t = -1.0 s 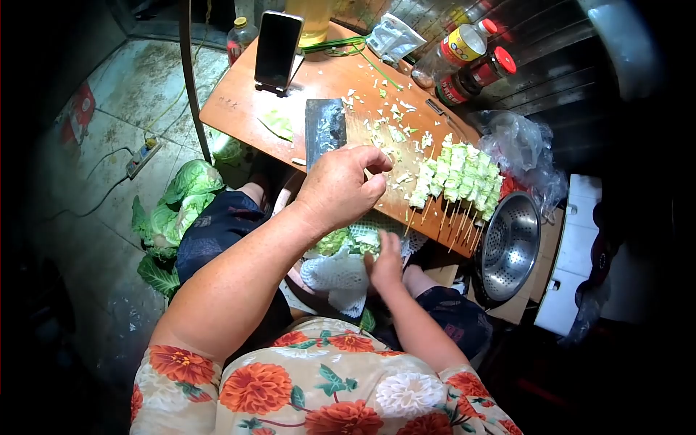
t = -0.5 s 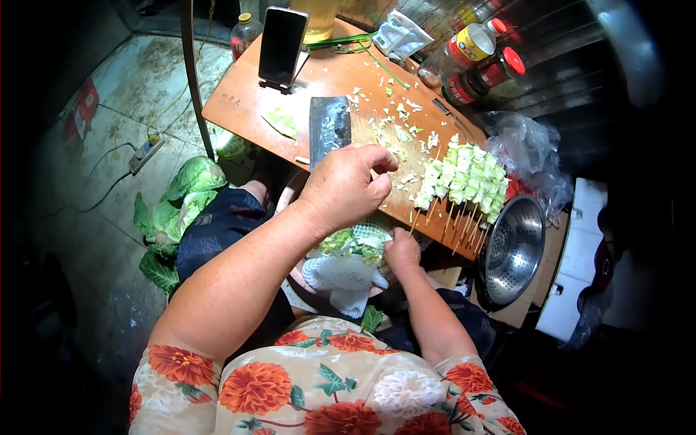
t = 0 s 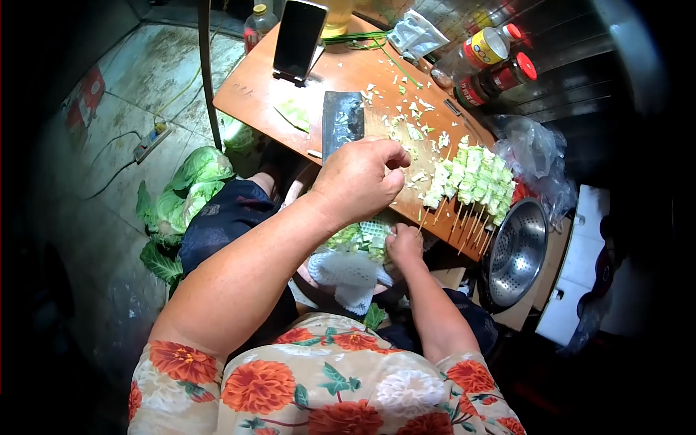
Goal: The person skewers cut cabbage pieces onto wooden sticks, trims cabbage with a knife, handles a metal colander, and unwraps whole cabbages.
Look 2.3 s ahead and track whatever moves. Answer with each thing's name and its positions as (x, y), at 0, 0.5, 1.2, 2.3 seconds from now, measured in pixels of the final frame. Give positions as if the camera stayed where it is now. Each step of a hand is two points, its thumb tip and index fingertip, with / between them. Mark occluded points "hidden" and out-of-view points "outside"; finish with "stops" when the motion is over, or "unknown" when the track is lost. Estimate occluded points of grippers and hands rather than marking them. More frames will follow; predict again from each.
white foam net wrapper: (376, 234) (377, 255) (347, 294) (374, 268)
whole green cabbage: (371, 241) (390, 247) (359, 267) (349, 280)
left hand: (395, 172)/(398, 161) (396, 182)/(399, 171) (328, 298)/(354, 274) (354, 265)/(359, 221)
right hand: (391, 237)/(396, 231) (370, 269)/(367, 266) (358, 318)/(359, 315) (393, 262)/(389, 258)

